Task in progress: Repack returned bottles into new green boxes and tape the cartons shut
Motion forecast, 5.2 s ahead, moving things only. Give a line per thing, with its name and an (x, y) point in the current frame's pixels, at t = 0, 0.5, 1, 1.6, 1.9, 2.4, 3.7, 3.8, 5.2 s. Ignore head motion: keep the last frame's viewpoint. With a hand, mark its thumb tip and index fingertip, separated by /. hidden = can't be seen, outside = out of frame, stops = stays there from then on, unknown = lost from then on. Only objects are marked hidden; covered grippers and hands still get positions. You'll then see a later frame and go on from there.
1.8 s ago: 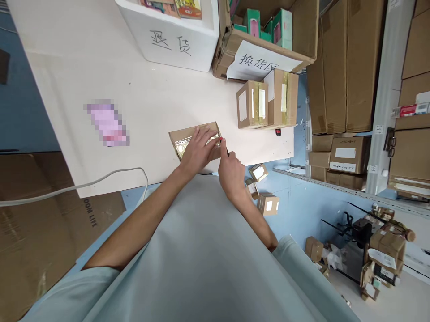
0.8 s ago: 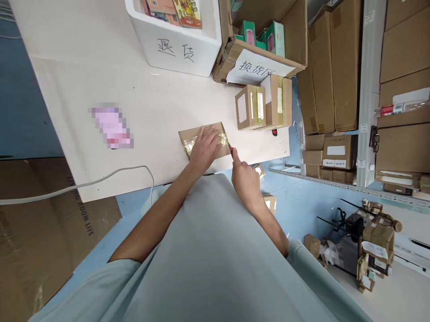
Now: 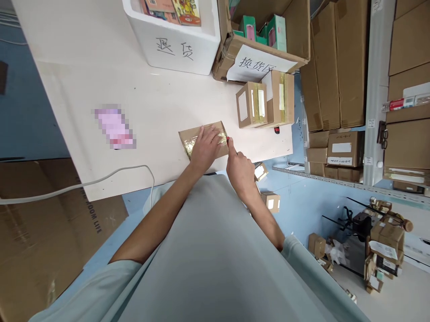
long brown cardboard carton: (204, 142) (205, 144) (189, 147) (178, 158) (200, 151) (201, 153) (206, 153) (206, 154) (192, 153)
red and black utility knife: (229, 145) (234, 155) (241, 145) (214, 143) (231, 145) (196, 155) (240, 148) (240, 148) (223, 145)
left hand: (221, 143)/(225, 140) (220, 144)/(224, 142) (201, 150)/(201, 143) (159, 170)/(139, 155) (180, 159)/(173, 149) (185, 162)/(183, 153) (186, 161)/(182, 154) (187, 161)/(182, 154) (166, 165)/(161, 158)
right hand: (235, 159)/(230, 135) (238, 168)/(233, 145) (239, 153)/(239, 146) (215, 148)/(214, 150) (231, 150)/(232, 150) (200, 159)/(198, 151) (249, 149)/(240, 144) (249, 150)/(240, 145) (222, 151)/(217, 151)

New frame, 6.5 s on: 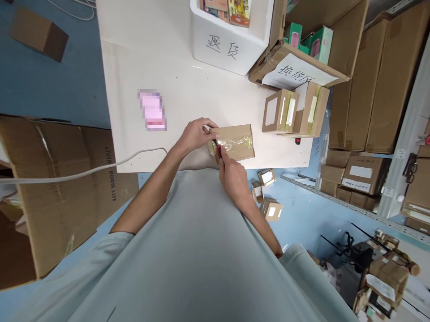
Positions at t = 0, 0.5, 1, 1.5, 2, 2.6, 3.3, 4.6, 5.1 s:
long brown cardboard carton: (232, 143) (233, 146) (232, 146) (232, 142) (230, 143) (233, 144) (217, 145) (228, 143) (227, 145)
red and black utility knife: (219, 152) (219, 161) (222, 169) (259, 152) (255, 147) (256, 161) (255, 144) (249, 158) (249, 158)
left hand: (219, 136)/(217, 130) (218, 138)/(218, 133) (217, 137)/(216, 131) (248, 147)/(253, 143) (245, 148)/(251, 143) (245, 148)/(251, 146) (208, 150)/(213, 136) (205, 145)/(201, 145) (205, 148)/(200, 143)
right hand: (223, 161)/(222, 146) (224, 173)/(222, 156) (228, 180)/(223, 164) (262, 161)/(263, 143) (258, 161)/(258, 140) (256, 177)/(256, 156) (255, 153)/(259, 143) (245, 146)/(246, 153) (245, 152)/(242, 150)

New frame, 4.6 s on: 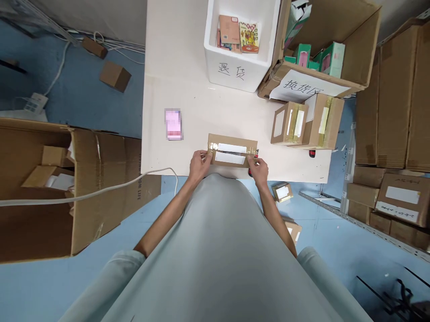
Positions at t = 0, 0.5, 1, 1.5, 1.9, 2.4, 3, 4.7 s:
long brown cardboard carton: (232, 152) (232, 155) (230, 155) (231, 149) (226, 147) (227, 159) (224, 154) (230, 150)
left hand: (210, 153)/(207, 153) (211, 156)/(208, 151) (212, 162)/(205, 144) (217, 164)/(210, 150) (212, 145)/(208, 139) (214, 159)/(212, 144) (213, 155)/(209, 145) (214, 155)/(209, 138)
right hand: (248, 155)/(251, 162) (249, 162)/(247, 159) (247, 155)/(254, 140) unknown

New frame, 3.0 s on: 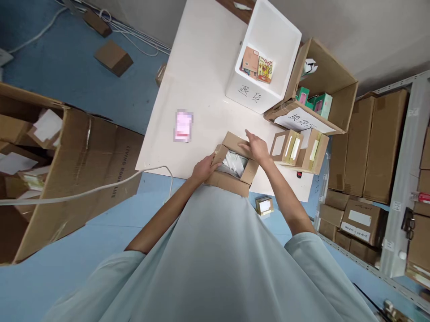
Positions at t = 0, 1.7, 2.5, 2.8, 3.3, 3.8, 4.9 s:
long brown cardboard carton: (232, 165) (241, 162) stops
white foam wrapping sheet: (233, 164) (233, 164) (230, 158) (230, 160) (236, 159) (245, 136) (242, 128)
left hand: (219, 163)/(215, 153) (221, 164)/(219, 147) (229, 158)/(232, 157) (227, 159)/(231, 158) (235, 157)/(243, 156) (272, 104)/(276, 102) (253, 134)/(249, 134)
right hand: (239, 144)/(244, 132) (244, 171)/(253, 158) (234, 168)/(234, 154) (237, 163)/(233, 161) (244, 162)/(241, 162) (278, 110)/(271, 108) (265, 139)/(261, 139)

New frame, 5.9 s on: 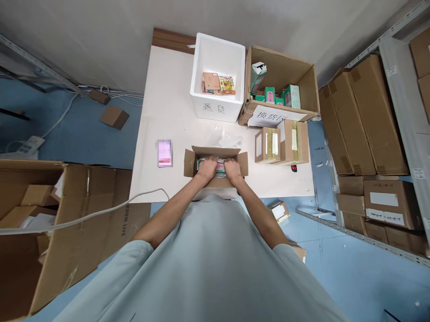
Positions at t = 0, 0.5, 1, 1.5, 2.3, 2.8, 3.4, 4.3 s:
white foam wrapping sheet: (226, 140) (226, 140) (226, 140) (226, 140) (226, 140) (226, 140) (226, 140) (219, 146)
green bottle box: (218, 166) (217, 165) (217, 165) (219, 159) (224, 160) (266, 176) (259, 178) (259, 181)
left hand: (214, 169)/(216, 162) (215, 169)/(220, 162) (218, 173)/(223, 166) (214, 168)/(215, 157) (230, 165)/(224, 154) (246, 162)/(244, 155) (229, 152)/(222, 149) (214, 156)/(219, 135)
right hand: (226, 167)/(223, 165) (233, 174)/(229, 174) (243, 179)/(241, 175) (239, 176)/(238, 172) (218, 177)/(243, 163) (259, 190)/(275, 181) (256, 185)/(264, 178) (230, 159)/(225, 139)

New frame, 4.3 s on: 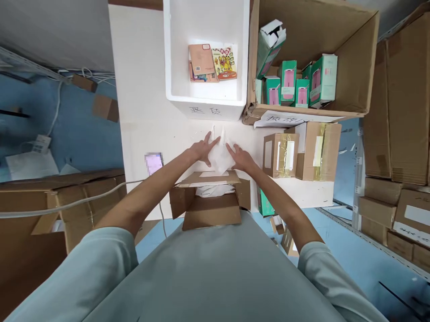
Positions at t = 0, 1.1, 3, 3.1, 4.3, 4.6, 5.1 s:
white foam wrapping sheet: (219, 154) (221, 189) (204, 157) stops
green bottle box: (267, 202) (267, 202) (267, 202) (267, 202) (271, 198) (269, 199) (258, 196)
left hand: (214, 169)/(219, 139) (212, 190)/(215, 186) (158, 169)/(158, 158) (156, 171)/(155, 160) (266, 192)/(257, 177) (266, 189)/(258, 177) (258, 184)/(243, 169)
right hand: (233, 169)/(226, 145) (228, 182)/(212, 167) (246, 173)/(243, 169) (250, 177)/(248, 172) (268, 208)/(266, 195) (272, 199)/(265, 196) (282, 208)/(273, 196)

